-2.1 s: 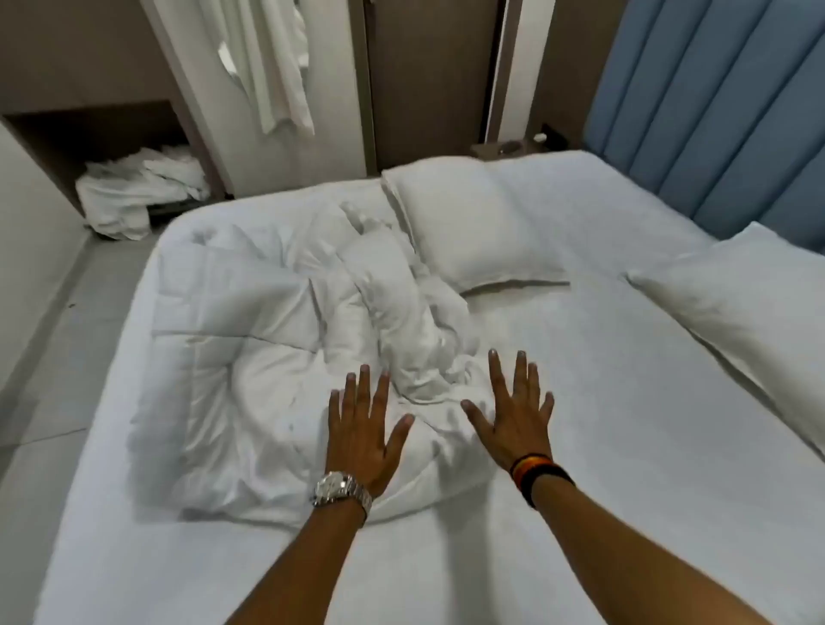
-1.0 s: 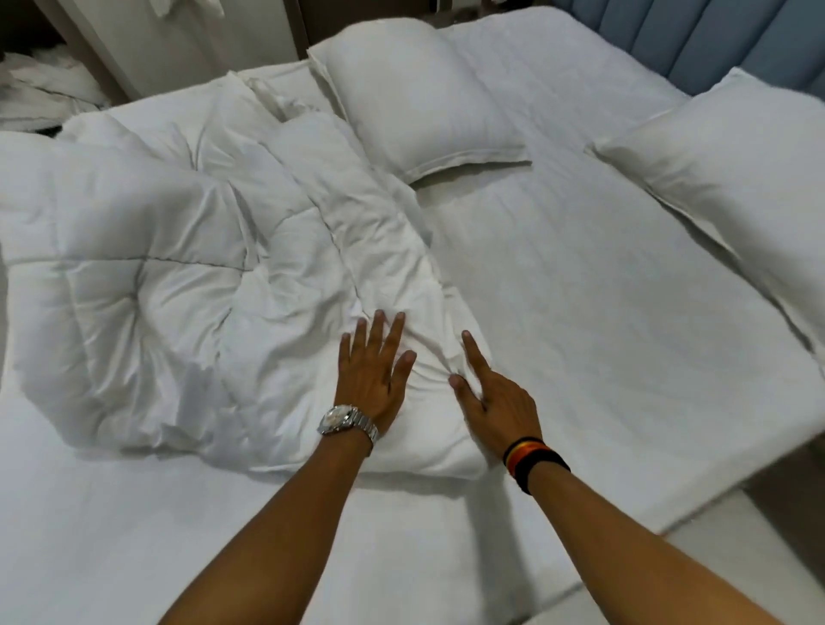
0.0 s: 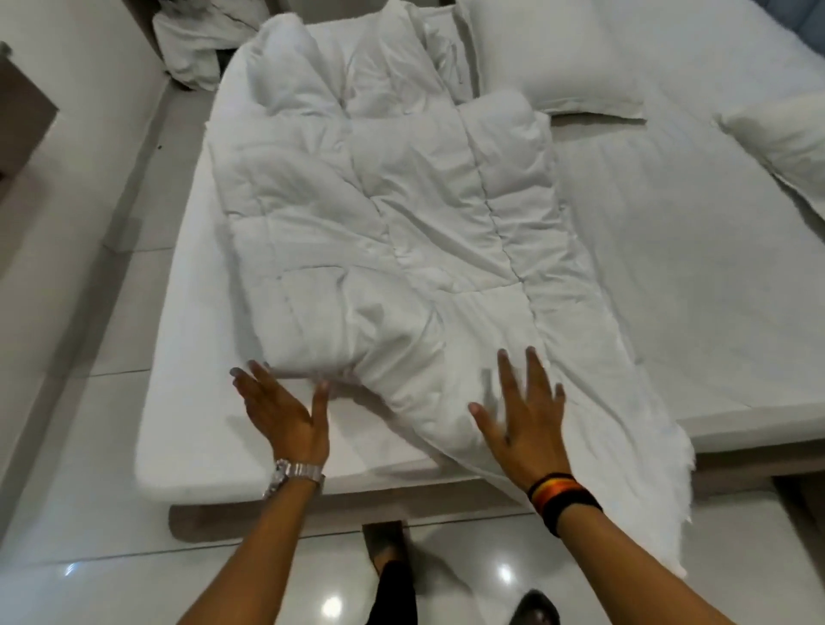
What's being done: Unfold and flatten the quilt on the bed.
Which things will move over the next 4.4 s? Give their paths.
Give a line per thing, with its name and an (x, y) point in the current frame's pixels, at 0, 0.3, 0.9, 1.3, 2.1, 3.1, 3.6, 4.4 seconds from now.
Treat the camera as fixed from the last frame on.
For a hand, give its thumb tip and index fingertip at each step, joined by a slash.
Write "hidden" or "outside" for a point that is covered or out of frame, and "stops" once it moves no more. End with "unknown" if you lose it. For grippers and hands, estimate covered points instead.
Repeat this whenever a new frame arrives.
white quilt: (419, 251) (393, 241) (349, 310) (341, 310) (307, 289) (289, 157) (236, 118) (288, 65)
left hand: (326, 377)/(253, 363) (343, 325)/(275, 273) (186, 473)/(143, 473) (177, 445)/(128, 439) (164, 329)/(128, 325) (288, 121)/(295, 139) (191, 48)/(184, 77) (307, 17)/(305, 30)
right hand: (475, 402)/(506, 352) (372, 344)/(394, 297) (298, 436)/(321, 377) (282, 437)/(314, 389) (225, 385)/(274, 360) (243, 193)/(283, 187) (202, 81)/(244, 84) (259, 60)/(300, 65)

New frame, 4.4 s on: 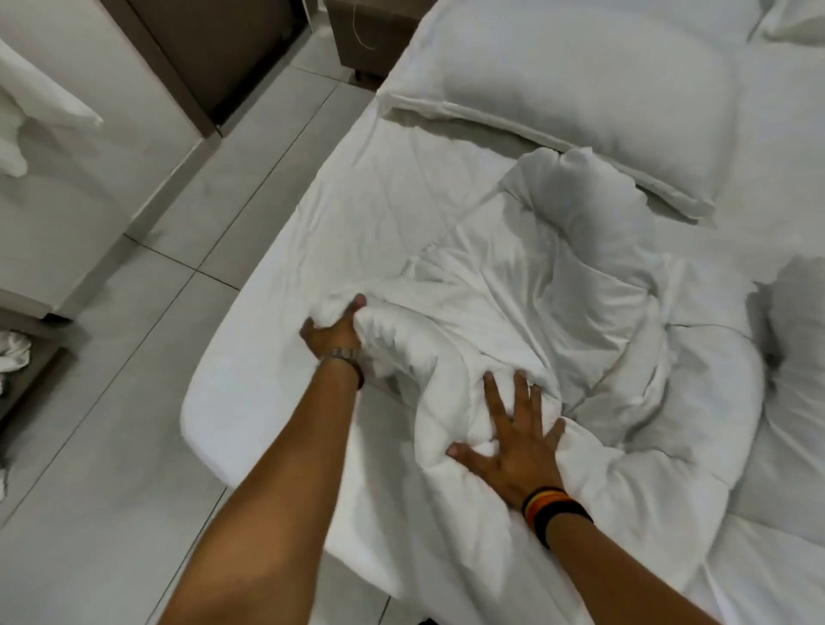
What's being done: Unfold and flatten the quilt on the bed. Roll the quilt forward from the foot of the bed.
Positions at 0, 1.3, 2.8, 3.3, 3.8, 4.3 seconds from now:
white quilt: (606, 412) (396, 336) (343, 228) (323, 254) (358, 306) (335, 303)
left hand: (365, 301)/(338, 314) (317, 259)/(305, 233) (284, 160)/(333, 147) (263, 178)/(302, 149) (228, 328)/(275, 325) (270, 211)/(309, 179)
right hand: (450, 445)/(494, 376) (308, 285)/(362, 282) (287, 195)/(328, 220) (190, 259)/(226, 299) (190, 378)/(179, 459) (148, 372)/(158, 433)

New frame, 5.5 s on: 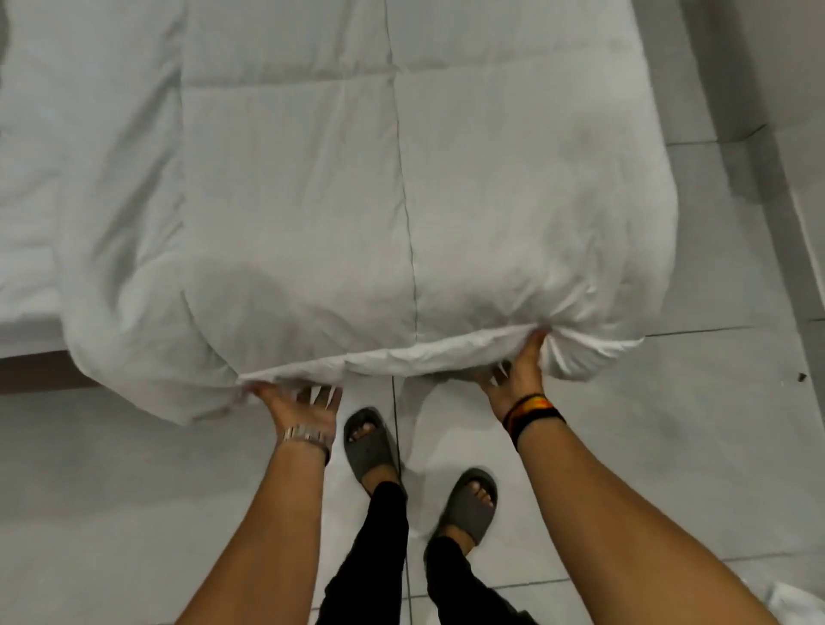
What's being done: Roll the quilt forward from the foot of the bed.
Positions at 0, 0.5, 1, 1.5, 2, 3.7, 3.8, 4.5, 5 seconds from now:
white quilt: (374, 167) (374, 161) (375, 153) outside outside outside outside outside outside

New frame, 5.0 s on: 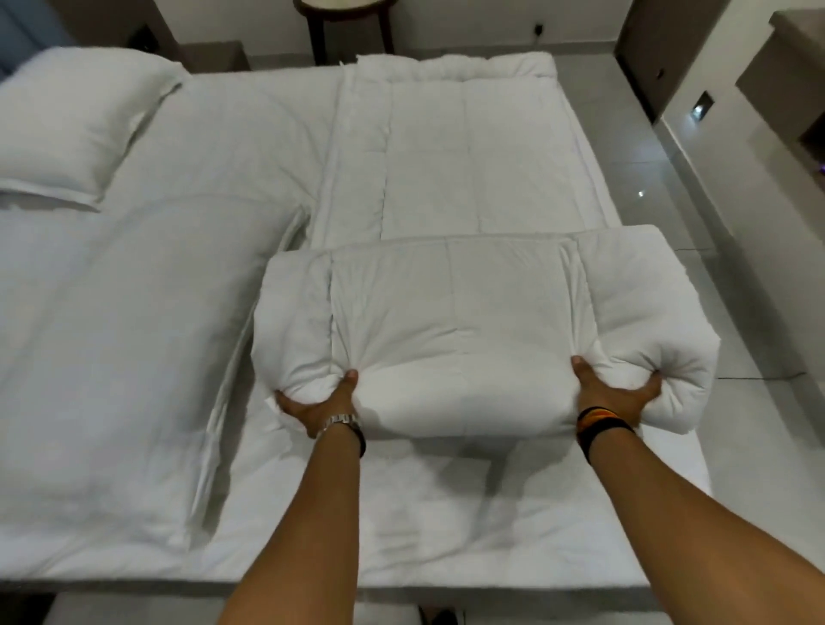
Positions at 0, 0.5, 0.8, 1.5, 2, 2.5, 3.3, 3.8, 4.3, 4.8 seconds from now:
white quilt: (477, 296) outside (556, 606) (471, 311) (460, 323) (474, 362) (565, 617) (478, 318) (473, 298) (480, 296)
left hand: (356, 368)/(281, 391) outside outside/(101, 610) (419, 362)/(397, 328) (399, 369)/(313, 411) (391, 420)/(296, 447) outside/(361, 469) (449, 319)/(427, 274) (446, 287)/(431, 257) (445, 326)/(407, 308)
right hand: (572, 354)/(650, 372) outside (768, 585)/outside (569, 366)/(621, 347) (554, 360)/(644, 397) (581, 402)/(671, 426) (728, 567)/outside (539, 317)/(570, 284) (495, 291)/(521, 262) (495, 222)/(498, 192)

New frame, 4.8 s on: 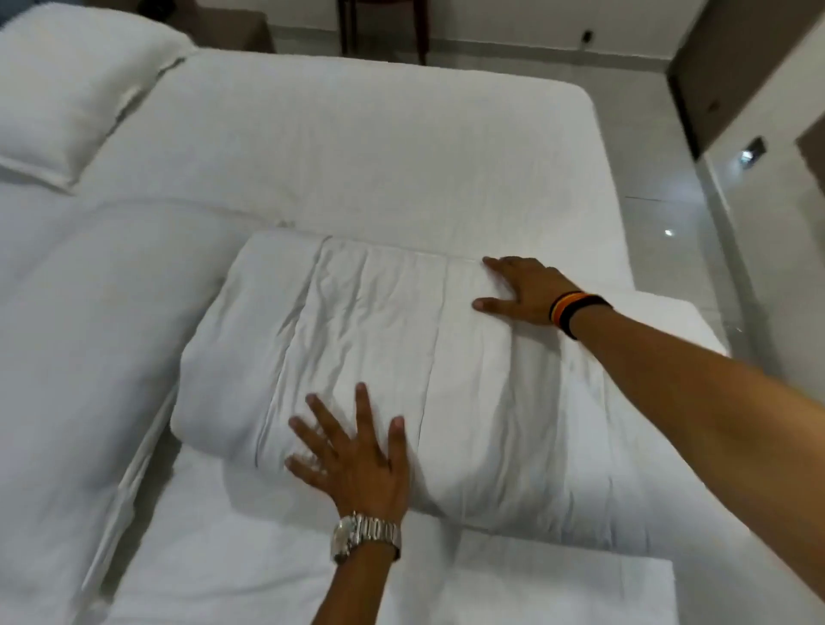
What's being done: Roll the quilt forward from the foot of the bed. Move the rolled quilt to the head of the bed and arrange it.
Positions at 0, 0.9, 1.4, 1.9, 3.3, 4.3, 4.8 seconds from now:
white quilt: (445, 387) (468, 389) (448, 376) outside outside outside outside
white pillow: (90, 374) (90, 374) (90, 374) (90, 374) (90, 374) outside outside
left hand: (395, 423)/(357, 391) (441, 434)/(368, 453) (315, 380)/(239, 346) outside outside outside outside
right hand: (478, 301)/(491, 257) (463, 312)/(464, 274) (503, 235)/(507, 195) outside/(117, 160) outside outside/(24, 280) outside

